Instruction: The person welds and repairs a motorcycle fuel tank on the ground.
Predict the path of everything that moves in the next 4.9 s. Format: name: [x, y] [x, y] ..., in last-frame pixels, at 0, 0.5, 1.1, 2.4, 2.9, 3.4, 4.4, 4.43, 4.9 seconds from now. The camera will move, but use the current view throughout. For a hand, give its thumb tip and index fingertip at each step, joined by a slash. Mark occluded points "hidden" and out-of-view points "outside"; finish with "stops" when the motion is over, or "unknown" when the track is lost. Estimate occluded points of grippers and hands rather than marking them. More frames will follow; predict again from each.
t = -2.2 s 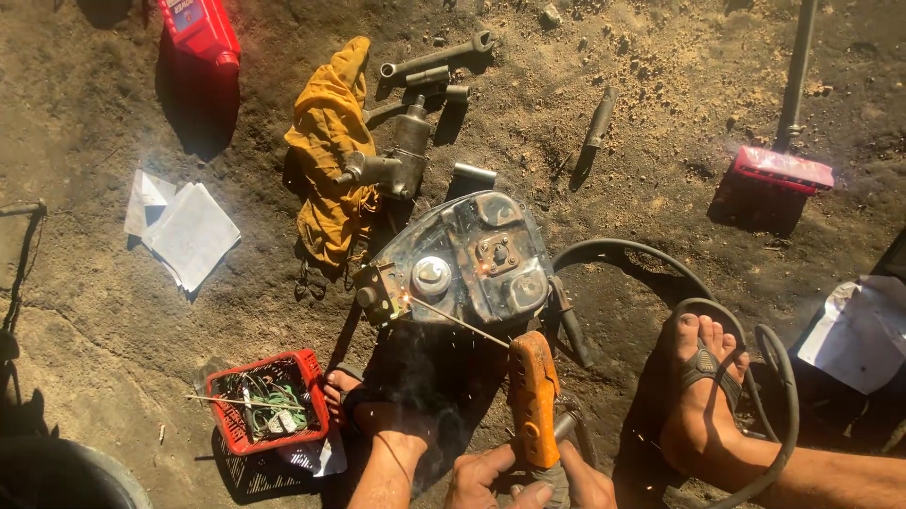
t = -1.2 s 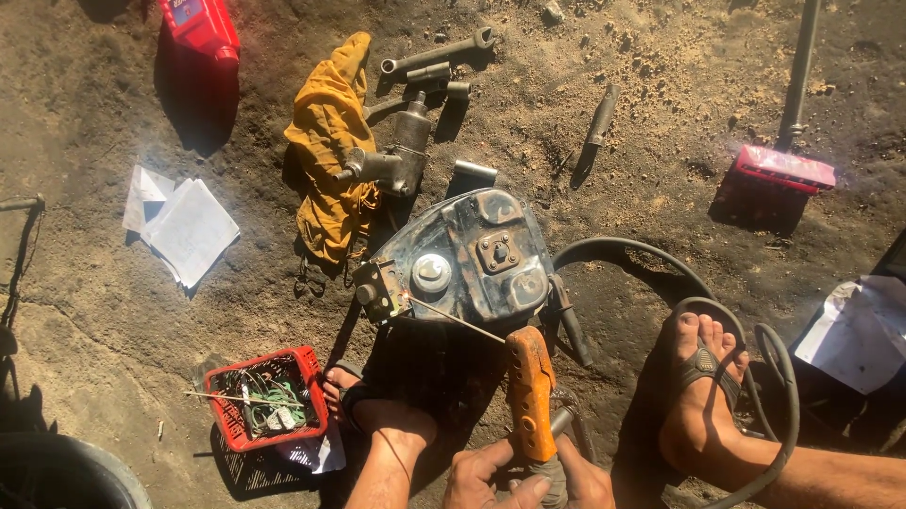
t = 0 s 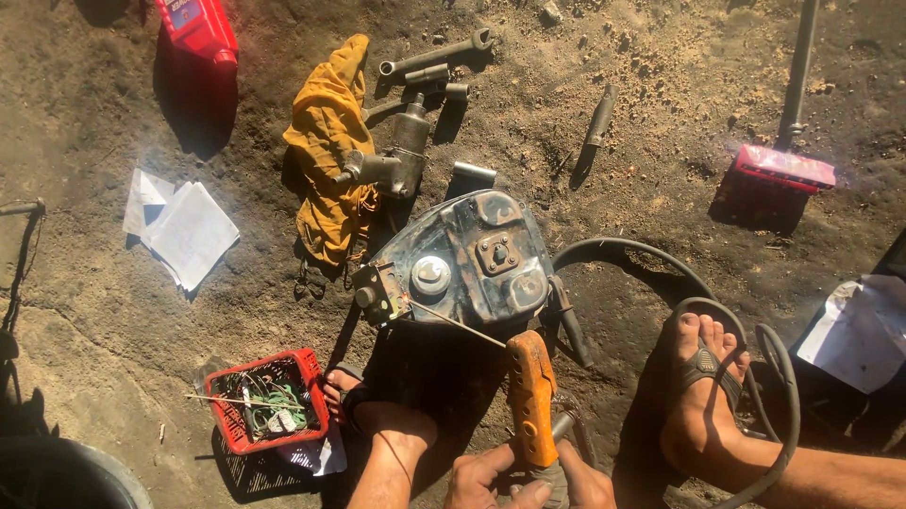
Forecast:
right hand: [542, 469]/[536, 432] [531, 474]/[534, 428] [540, 469]/[539, 428] [529, 483]/[540, 430] [537, 473]/[535, 433] [531, 476]/[537, 429] [533, 471]/[531, 425] [532, 472]/[531, 426] [540, 472]/[536, 433]

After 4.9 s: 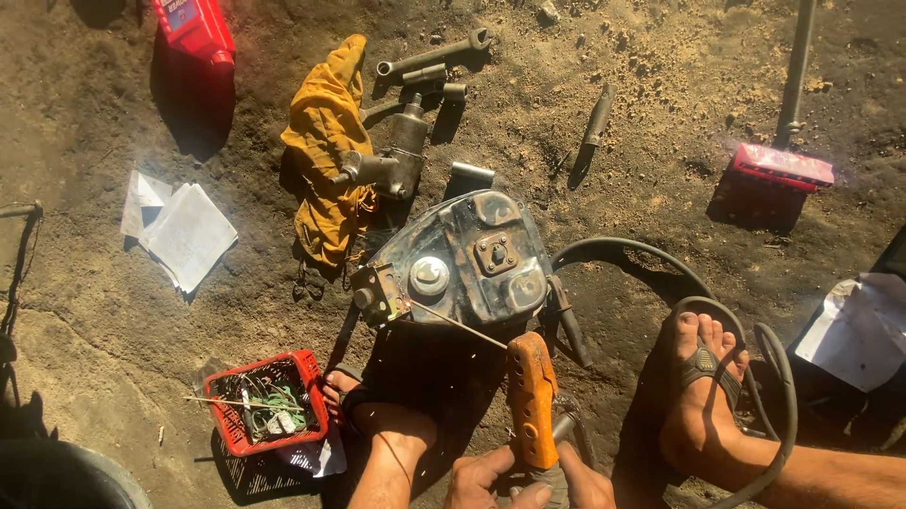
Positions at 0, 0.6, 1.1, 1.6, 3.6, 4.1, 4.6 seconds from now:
orange welding electrode holder: [534, 403] [528, 401] [534, 402] [531, 403] [579, 143] [664, 180] [739, 157]
right hand: [540, 471]/[536, 433] [526, 480]/[533, 427] [533, 479]/[539, 434] [525, 481]/[534, 430] [568, 142]/[568, 158] [670, 170]/[671, 174] [628, 349]/[629, 332]

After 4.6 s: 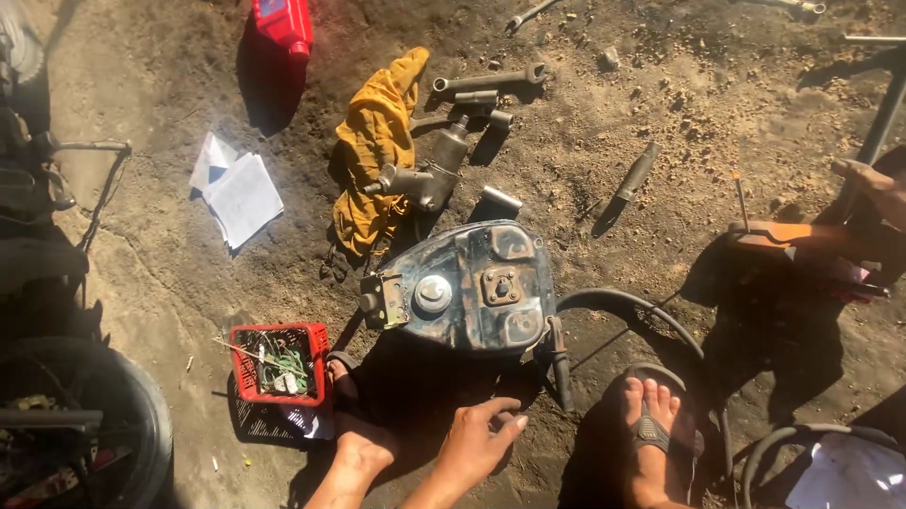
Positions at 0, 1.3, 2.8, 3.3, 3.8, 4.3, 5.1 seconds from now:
metal T-handle socket wrench: [881, 120] [509, 323] [469, 323] [468, 311] [465, 303] [465, 303] [474, 309]
left hand: [524, 421]/[516, 405] [503, 346]/[483, 365] [499, 342]/[486, 354] [493, 342]/[485, 347] [491, 338]/[487, 352] [481, 344]/[494, 339] [455, 362]/[434, 373]
right hand: [634, 402]/[641, 386] [567, 372]/[553, 337] [522, 374]/[506, 330] [516, 362]/[500, 313] [508, 360]/[500, 309] [517, 352]/[497, 308] [526, 350]/[504, 311]

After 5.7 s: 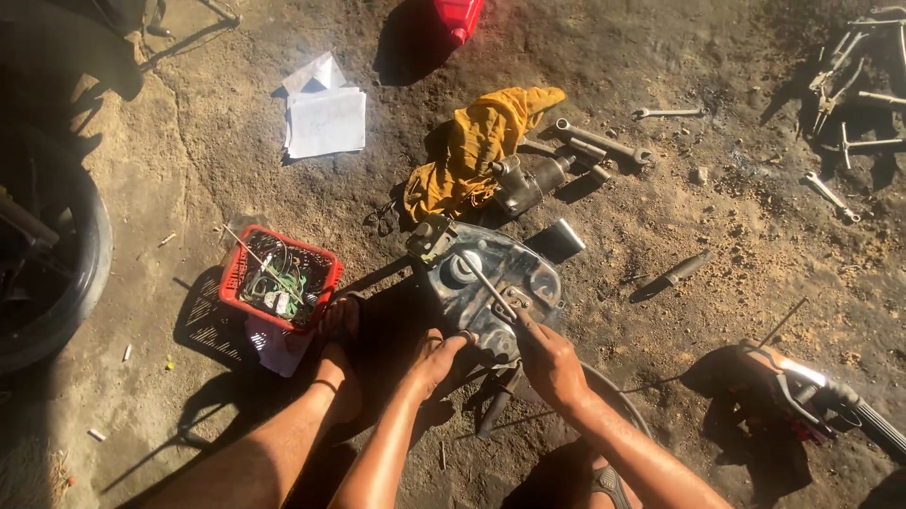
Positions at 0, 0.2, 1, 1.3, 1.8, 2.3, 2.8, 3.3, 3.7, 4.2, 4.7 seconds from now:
metal T-handle socket wrench: [494, 291] [485, 296] [492, 279] [537, 277] [558, 253] [506, 274] [539, 275] [487, 285] [488, 281] [523, 290] [507, 280]
left hand: [471, 339]/[447, 348] [471, 338]/[450, 346] [479, 338]/[457, 347] [476, 330]/[465, 349] [474, 336]/[452, 350] [470, 329]/[452, 338] [473, 315]/[450, 335] [472, 313]/[463, 336] [475, 318]/[459, 342] [473, 315]/[453, 339] [483, 321]/[453, 347]
right hand: [523, 341]/[520, 306] [516, 341]/[515, 307] [532, 335]/[532, 299] [541, 324]/[551, 298] [557, 307]/[555, 281] [510, 320]/[499, 311] [526, 315]/[510, 311] [503, 328]/[484, 325] [495, 326]/[474, 323] [512, 328]/[495, 327] [504, 339]/[507, 317]

